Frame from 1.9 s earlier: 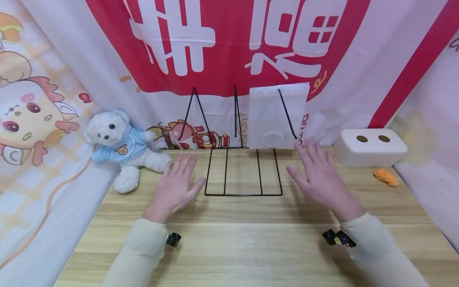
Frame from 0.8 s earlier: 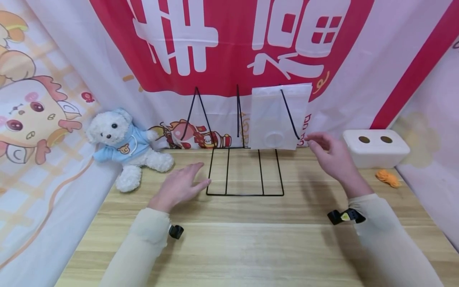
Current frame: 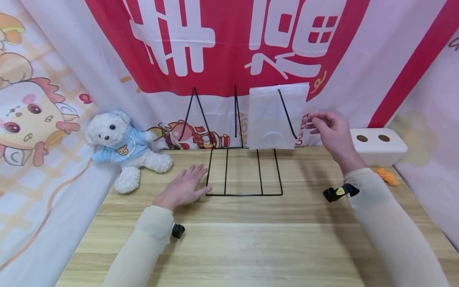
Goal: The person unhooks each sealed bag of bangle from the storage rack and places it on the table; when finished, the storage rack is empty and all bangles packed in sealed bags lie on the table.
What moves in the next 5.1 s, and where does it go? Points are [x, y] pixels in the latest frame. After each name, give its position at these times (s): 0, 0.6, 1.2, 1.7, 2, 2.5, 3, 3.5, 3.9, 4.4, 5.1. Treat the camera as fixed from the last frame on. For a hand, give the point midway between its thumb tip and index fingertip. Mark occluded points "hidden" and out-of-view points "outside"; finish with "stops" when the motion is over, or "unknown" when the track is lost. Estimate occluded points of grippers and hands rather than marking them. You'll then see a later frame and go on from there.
sealed bag with white bangle: [276, 116] [276, 116] [276, 116] [275, 117] [276, 117] [276, 119] [277, 120] [281, 126] [281, 130] [283, 135] [286, 144]
right hand: [306, 116] [308, 100] [303, 95] [301, 96] [303, 95] [303, 93] [303, 93] [306, 96] [308, 100] [312, 106] [317, 114]

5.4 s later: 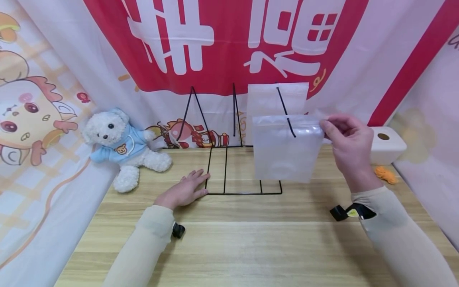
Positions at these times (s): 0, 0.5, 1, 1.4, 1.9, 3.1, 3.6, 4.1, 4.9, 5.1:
sealed bag with white bangle: [287, 148] [288, 156] [288, 163] [290, 167] [301, 179] [359, 193] [360, 185] [353, 191] [345, 197] [348, 198]
right hand: [320, 118] [323, 124] [326, 132] [333, 136] [359, 146] [431, 174] [429, 164] unknown

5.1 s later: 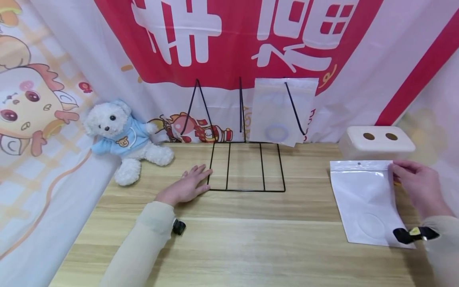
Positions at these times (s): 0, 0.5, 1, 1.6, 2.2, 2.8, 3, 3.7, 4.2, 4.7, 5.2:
right hand: [384, 162] [382, 163] [380, 162] [371, 154] [349, 136] [319, 121] [317, 115] [315, 88] stops

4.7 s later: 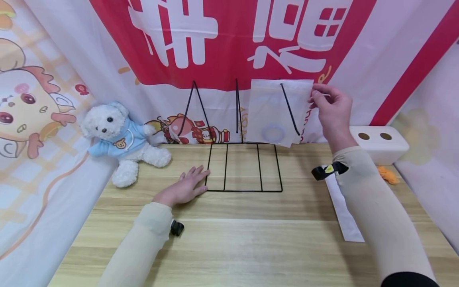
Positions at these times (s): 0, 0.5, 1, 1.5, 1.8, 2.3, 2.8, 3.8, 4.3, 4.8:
sealed bag with lavender bangle: [278, 112] [277, 112] [277, 112] [276, 113] [275, 114] [276, 114] [278, 120] [286, 135] [289, 142] [291, 151]
right hand: [310, 87] [310, 88] [309, 89] [306, 90] [305, 91] [301, 93] [305, 92] [315, 104] [319, 111] [324, 122]

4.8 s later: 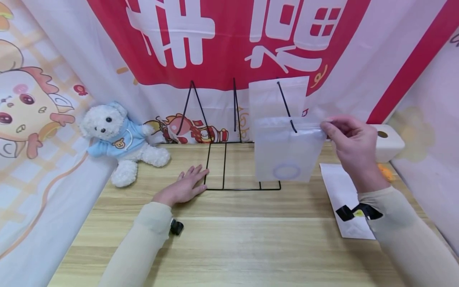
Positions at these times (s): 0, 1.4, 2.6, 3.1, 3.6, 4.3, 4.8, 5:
sealed bag with lavender bangle: [288, 150] [308, 175] [336, 201] [322, 195] [318, 194] [315, 199] stops
right hand: [320, 121] [348, 151] [373, 172] [348, 158] [334, 158] [326, 165] stops

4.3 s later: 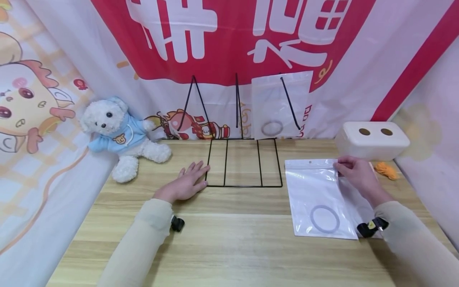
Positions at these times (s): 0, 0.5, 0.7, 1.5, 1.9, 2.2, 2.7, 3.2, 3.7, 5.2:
right hand: [329, 163] [329, 163] [329, 163] [324, 149] [320, 127] [317, 111] [309, 92] [308, 83] [305, 83] [304, 86]

